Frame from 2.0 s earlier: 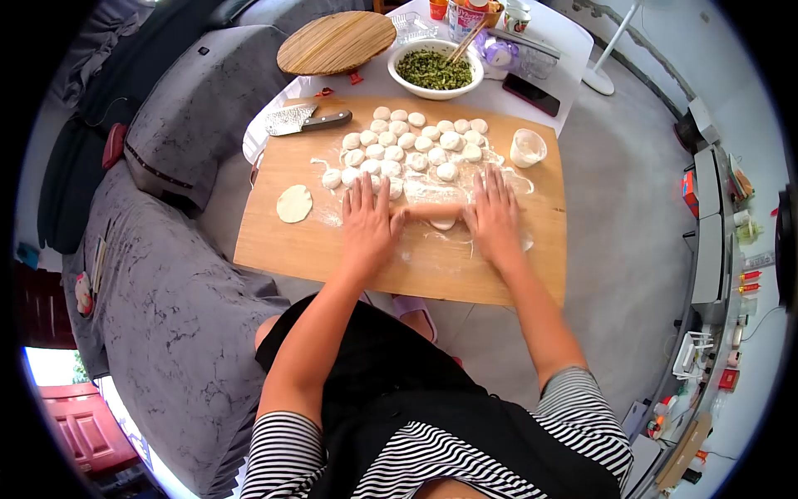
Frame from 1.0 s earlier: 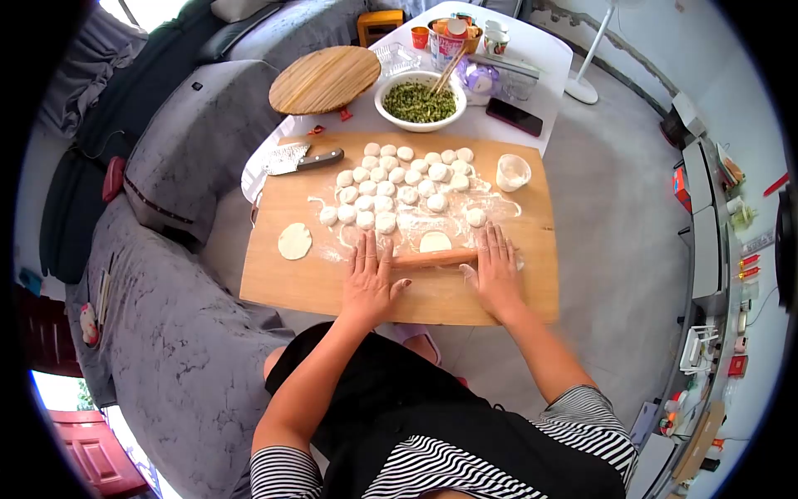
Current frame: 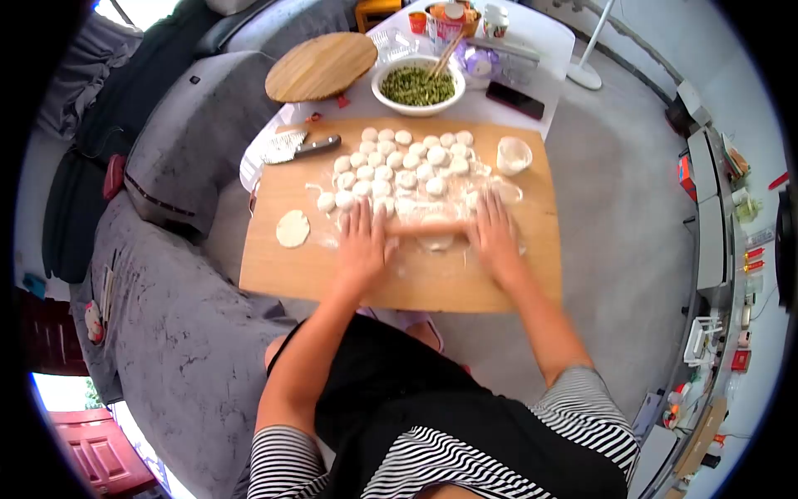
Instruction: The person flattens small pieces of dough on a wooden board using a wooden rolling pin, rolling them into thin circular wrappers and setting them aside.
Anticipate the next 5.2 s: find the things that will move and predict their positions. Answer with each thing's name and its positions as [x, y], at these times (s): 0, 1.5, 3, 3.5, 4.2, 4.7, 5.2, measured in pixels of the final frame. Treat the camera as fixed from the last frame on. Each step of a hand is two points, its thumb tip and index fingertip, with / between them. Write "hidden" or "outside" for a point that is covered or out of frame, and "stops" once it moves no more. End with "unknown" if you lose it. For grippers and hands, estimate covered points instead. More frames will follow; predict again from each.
wooden rolling pin: [429, 228] [433, 243] [438, 246] [434, 227] [435, 234] [435, 243] [439, 257]
left hand: [395, 242]/[379, 206] [395, 262]/[380, 225] [405, 275]/[387, 235] [401, 240]/[381, 207] [402, 243]/[384, 210] [407, 270]/[390, 233] [410, 289]/[391, 250]
right hand: [465, 227]/[486, 194] [476, 246]/[488, 214] [480, 243]/[493, 212] [469, 223]/[478, 194] [471, 226]/[478, 197] [483, 236]/[488, 207] [483, 248]/[492, 217]

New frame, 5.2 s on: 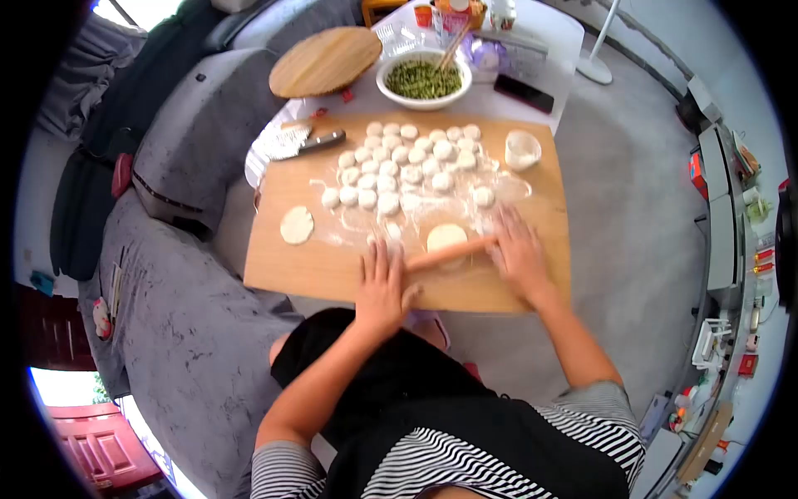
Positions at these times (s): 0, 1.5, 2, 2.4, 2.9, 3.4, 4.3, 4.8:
wooden rolling pin: [444, 254] [454, 253] [438, 255] [455, 236] [476, 208] stops
small round piece of dough: [446, 242] [446, 242] [426, 233] [385, 239] [367, 237] [371, 238] [304, 228] [291, 228]
left hand: [415, 287]/[396, 246] [431, 261]/[427, 229] [432, 211]/[429, 216] [380, 229]/[372, 219] [373, 228]/[358, 219] [372, 232]/[360, 226] [313, 236]/[300, 220] [429, 232]/[409, 198]
right hand: [490, 245]/[499, 213] [500, 263]/[498, 245] [501, 246]/[500, 235] [523, 245]/[522, 231] [528, 238]/[531, 222] stops

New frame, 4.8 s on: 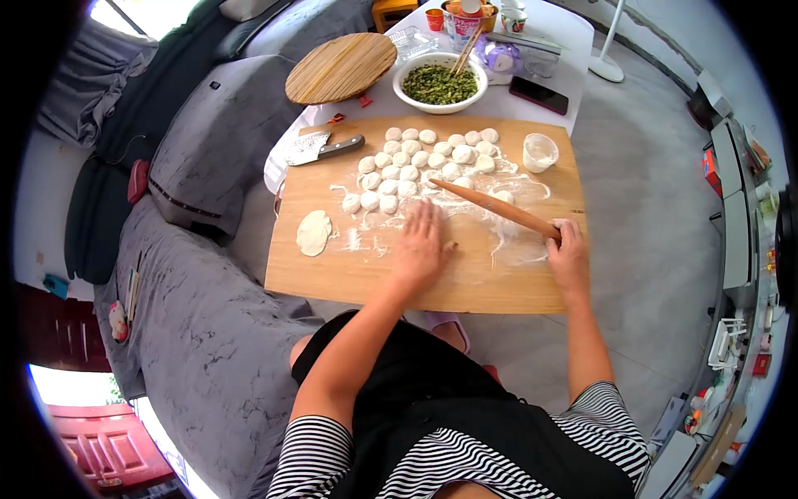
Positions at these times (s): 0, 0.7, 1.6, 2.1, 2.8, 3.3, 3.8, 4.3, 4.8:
wooden rolling pin: [501, 208] [475, 219] [455, 220] [461, 246] [459, 241] [462, 235] [460, 240] [453, 224] [460, 254]
left hand: [451, 236]/[430, 202] [462, 247]/[459, 230] [421, 223]/[402, 190] [422, 262]/[411, 224] [421, 249]/[411, 214] [429, 247]/[417, 213] [421, 256]/[412, 223] [415, 227]/[398, 196] [425, 272]/[407, 233]
right hand: [551, 238]/[555, 225] [525, 244]/[528, 226] [486, 213]/[506, 183] [502, 248]/[521, 215] [498, 247]/[510, 215] [506, 239]/[518, 209] [499, 253]/[505, 226] [480, 227]/[491, 193] [499, 267]/[504, 233]

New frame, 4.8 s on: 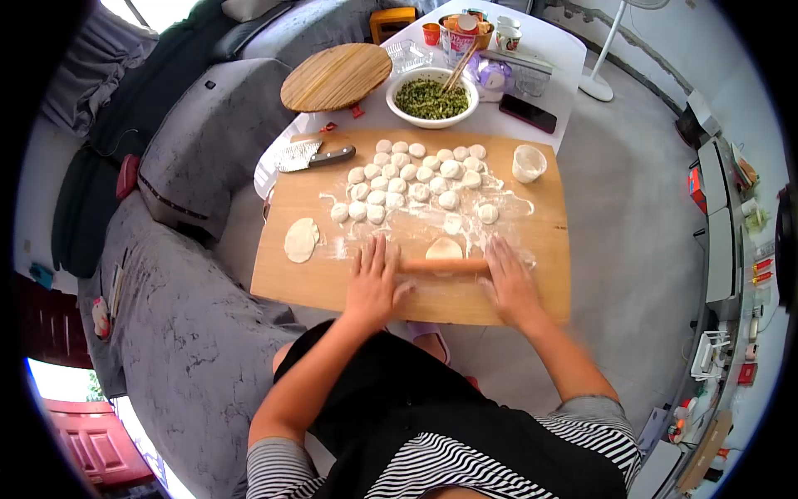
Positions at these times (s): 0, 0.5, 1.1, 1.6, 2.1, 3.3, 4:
wooden rolling pin: [444, 266] [440, 251] [447, 266] [451, 266] [455, 271] [452, 218] [438, 238]
left hand: [409, 282]/[394, 244] [413, 258]/[392, 224] [406, 282]/[401, 250] [416, 274]/[413, 255] [443, 230]/[435, 226] [418, 220]/[418, 197] [428, 235]/[421, 231]
right hand: [482, 279]/[488, 247] [474, 252]/[486, 219] [482, 275]/[482, 250] [481, 277]/[483, 261] [483, 272]/[480, 260] [489, 238]/[497, 228] [482, 248]/[489, 239]

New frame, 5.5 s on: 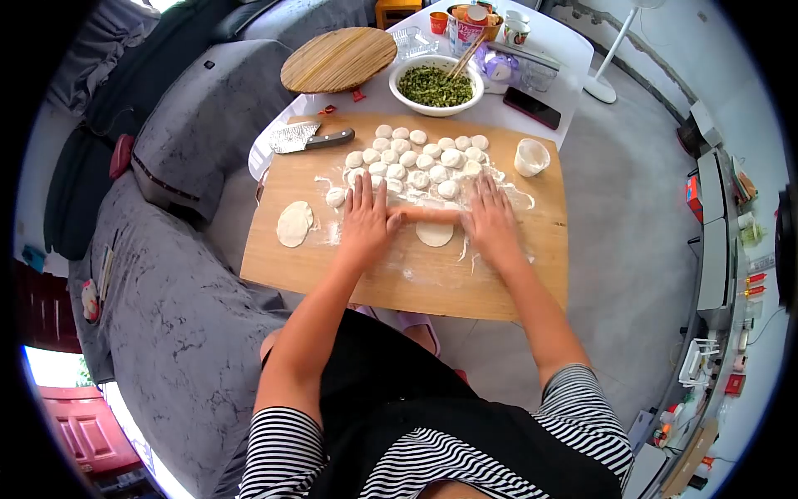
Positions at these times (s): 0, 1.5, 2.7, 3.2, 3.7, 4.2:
wooden rolling pin: [431, 216] [429, 222] [437, 220] [439, 244] [435, 251] [441, 252]
left hand: [400, 217]/[382, 183] [396, 227]/[376, 195] [401, 214]/[387, 180] [398, 248]/[390, 211] [396, 258]/[390, 221] [380, 233]/[375, 204]
right hand: [461, 214]/[476, 181] [468, 214]/[482, 183] [469, 217]/[488, 187] [473, 259]/[490, 226] [477, 268]/[477, 244] [487, 277]/[487, 263]

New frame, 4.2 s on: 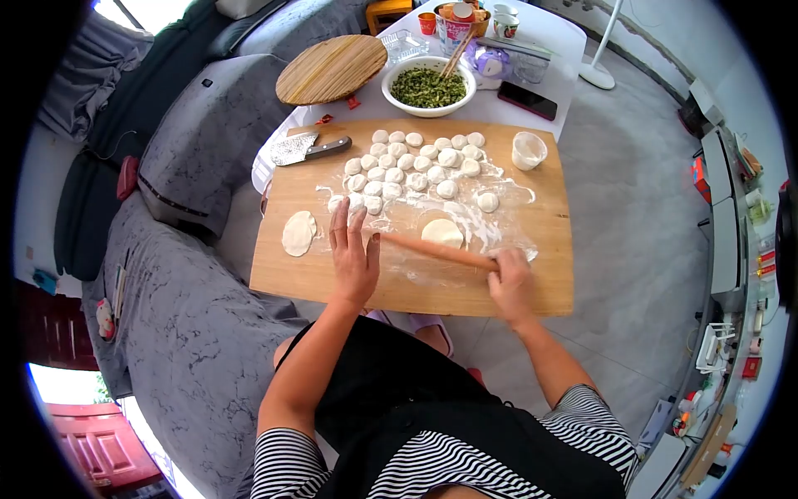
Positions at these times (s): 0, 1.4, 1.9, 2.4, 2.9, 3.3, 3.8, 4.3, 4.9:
wooden rolling pin: [443, 252] [441, 253] [433, 229] [430, 252] [433, 258] [421, 244] [425, 254] [431, 257] [460, 223]
left hand: [380, 237]/[372, 209] [400, 248]/[394, 220] [401, 231]/[387, 199] [393, 275]/[380, 239] [433, 279]/[423, 242] [388, 259]/[370, 224] [397, 281]/[378, 246] [393, 281]/[380, 242] [387, 246]/[382, 226]
right hand: [490, 274]/[489, 260] [483, 261]/[479, 243] [465, 241]/[474, 210] [468, 261]/[472, 230] [471, 264]/[471, 243] [454, 248]/[463, 211] [463, 259]/[469, 223] [482, 260]/[478, 234] [516, 258]/[517, 247]

